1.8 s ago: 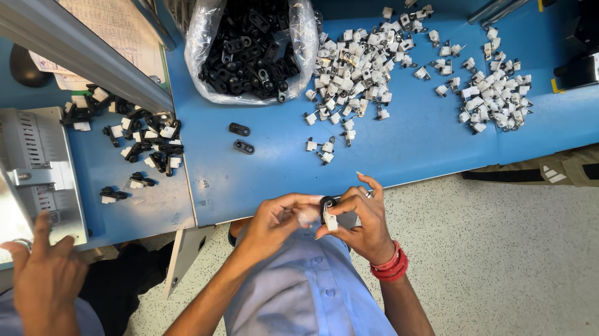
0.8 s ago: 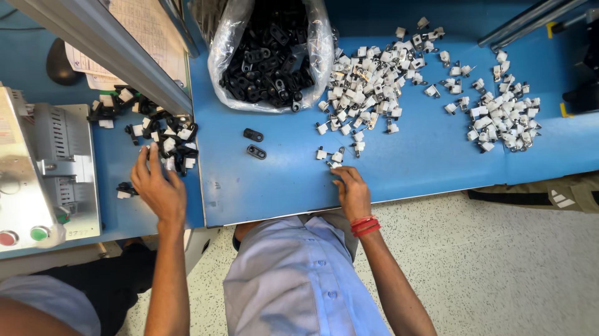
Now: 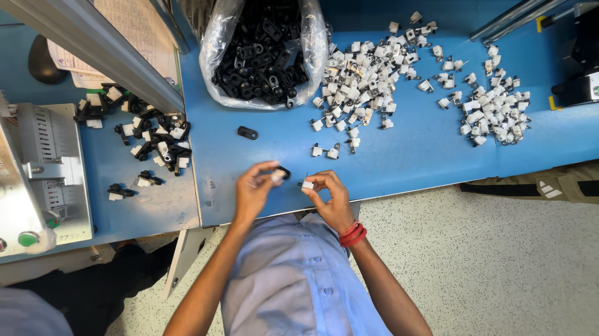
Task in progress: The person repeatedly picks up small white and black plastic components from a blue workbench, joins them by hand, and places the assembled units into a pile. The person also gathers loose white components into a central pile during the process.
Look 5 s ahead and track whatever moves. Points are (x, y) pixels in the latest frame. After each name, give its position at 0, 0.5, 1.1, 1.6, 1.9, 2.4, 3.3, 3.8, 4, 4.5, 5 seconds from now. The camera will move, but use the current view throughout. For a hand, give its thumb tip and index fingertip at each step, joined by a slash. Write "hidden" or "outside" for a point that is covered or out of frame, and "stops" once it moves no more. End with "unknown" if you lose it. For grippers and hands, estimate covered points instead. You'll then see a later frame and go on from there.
black oval plastic piece: (281, 173) (308, 200) (308, 224) (318, 201) (329, 207) (324, 203) (317, 207) (321, 199) (323, 194) hidden hidden
white component with metal tab: (307, 186) (317, 192) (319, 221) (324, 207) (334, 215) (334, 210) (321, 221) (323, 211) (327, 205) hidden hidden
white component with metal tab: (317, 150) (317, 150) (317, 150) (317, 150) (317, 150) (317, 150) (317, 150) (317, 150) (317, 150) (317, 150) (301, 172)
left hand: (277, 175)/(275, 162) (297, 196)/(304, 188) (308, 210)/(309, 214) (314, 211)/(314, 195) (325, 211)/(331, 212) (315, 205)/(323, 204) (303, 200)/(311, 199) (312, 210)/(317, 191) (307, 205)/(312, 186) (152, 161)/(130, 150) (245, 136)/(238, 127)
right hand: (306, 190)/(309, 181) (318, 196)/(315, 181) (331, 217)/(316, 205) (326, 216)/(330, 194) (331, 217)/(341, 207) (333, 209)/(341, 203) (311, 230)/(322, 212) (313, 223)/(329, 201) (318, 215)/(329, 195) (311, 178)/(319, 153) (303, 173)/(302, 160)

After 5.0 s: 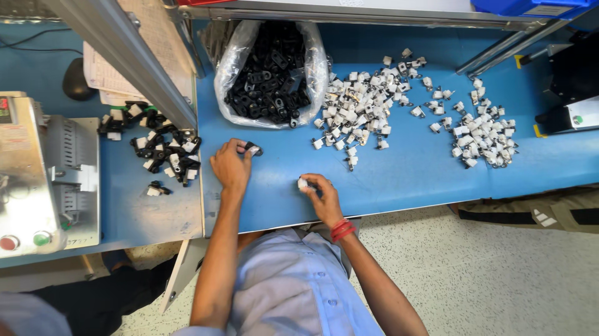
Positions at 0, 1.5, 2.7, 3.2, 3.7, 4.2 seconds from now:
black oval plastic piece: (251, 148) (322, 214) (330, 202) (322, 203) (320, 218) (332, 208)
white component with metal tab: (303, 184) (336, 204) (333, 184) (326, 198) (317, 218) (337, 198)
left hand: (251, 153)/(245, 144) (310, 222)/(309, 216) (316, 208)/(321, 208) (304, 209)/(315, 206) (309, 217)/(315, 214) (321, 213)/(328, 205)
right hand: (304, 187)/(303, 175) (329, 216)/(327, 202) (330, 205)/(344, 191) (321, 208)/(336, 202) (314, 243)/(323, 220) (321, 230)/(337, 208)

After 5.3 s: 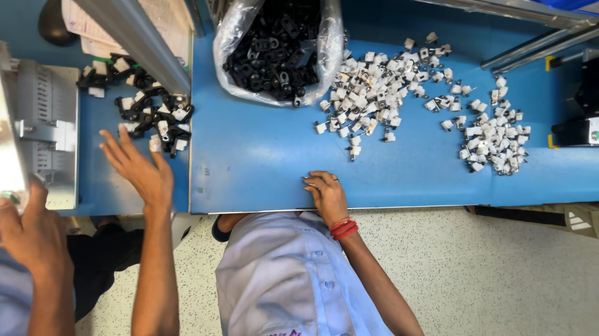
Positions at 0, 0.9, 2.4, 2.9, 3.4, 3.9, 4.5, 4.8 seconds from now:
white component with metal tab: (310, 179) (349, 186) (342, 197) (330, 195) (343, 204) (332, 224) (340, 216) (305, 215)
black oval plastic piece: hidden (319, 175) (333, 197) (324, 190) (330, 196) (329, 206) (338, 200) (307, 200)
left hand: (156, 142)/(123, 122) (305, 174)/(310, 161) (320, 197)/(329, 182) (303, 198)/(309, 195) (310, 194)/(319, 196) (326, 206)/(329, 203) (318, 206)/(328, 195) (295, 194)/(300, 192)
right hand: (307, 185)/(306, 176) (341, 192)/(354, 180) (337, 206)/(348, 187) (318, 202)/(340, 190) (327, 203)/(346, 196) (315, 240)/(336, 214) (318, 232)/(344, 208) (290, 231)/(311, 209)

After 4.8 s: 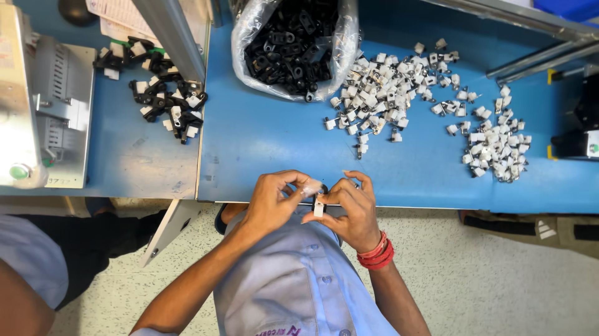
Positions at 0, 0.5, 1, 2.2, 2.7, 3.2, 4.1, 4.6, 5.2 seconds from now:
white component with metal tab: (319, 208) (310, 186) hidden hidden hidden hidden hidden hidden hidden
black oval plastic piece: (320, 193) (301, 183) hidden hidden hidden hidden hidden hidden hidden
left hand: (308, 187)/(313, 186) (291, 185)/(299, 172) (151, 100)/(129, 96) unknown
right hand: (303, 224)/(325, 202) (303, 200)/(307, 176) (315, 207)/(319, 178) (362, 184)/(364, 185) (363, 184)/(365, 185) (361, 184)/(363, 185) (359, 183)/(362, 183) (366, 173)/(367, 175) (412, 161)/(414, 157)

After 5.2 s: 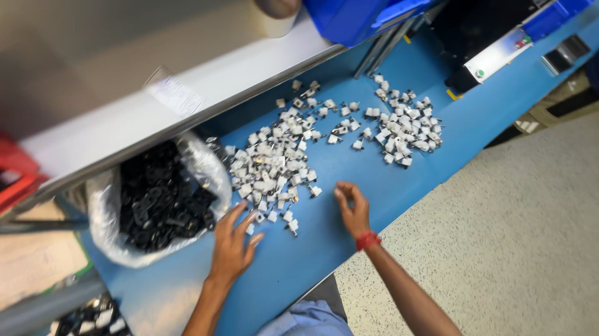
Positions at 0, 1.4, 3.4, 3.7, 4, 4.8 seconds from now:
pile of white components: (271, 168) (287, 181) (346, 204) (348, 231) (296, 208) (287, 199)
left hand: (256, 233)/(246, 213) (306, 167)/(307, 155) (305, 164)/(293, 149) (313, 168)/(302, 149) (255, 207)/(243, 189) (260, 214)/(246, 202)
right hand: (338, 193)/(338, 185) (314, 154)/(302, 156) (312, 219)/(306, 204) (391, 199)/(389, 176) outside (290, 156)/(291, 148)

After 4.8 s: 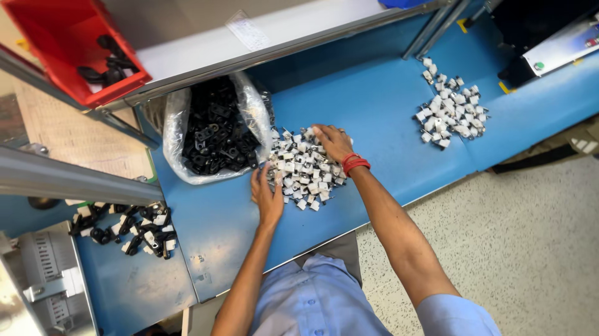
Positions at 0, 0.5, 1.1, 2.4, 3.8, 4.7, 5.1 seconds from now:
pile of white components: (304, 166) (310, 174) (301, 181) (290, 186) stops
black oval plastic piece: hidden hidden (244, 177) (220, 231) (275, 235) (290, 271) (292, 274)
white component with metal tab: hidden hidden hidden hidden (268, 228) (292, 264) (293, 265)
left hand: (276, 180)/(266, 166) (264, 166)/(258, 151) (253, 183)/(244, 173) (225, 233)/(216, 224) (267, 241)/(266, 226) (281, 262)/(290, 254) (285, 263)/(285, 259)
right hand: (314, 132)/(317, 126) (276, 144)/(272, 128) (309, 159)/(307, 158) (310, 130)/(312, 119) (277, 239)/(275, 232) (298, 265)/(289, 257) (297, 265)/(281, 263)

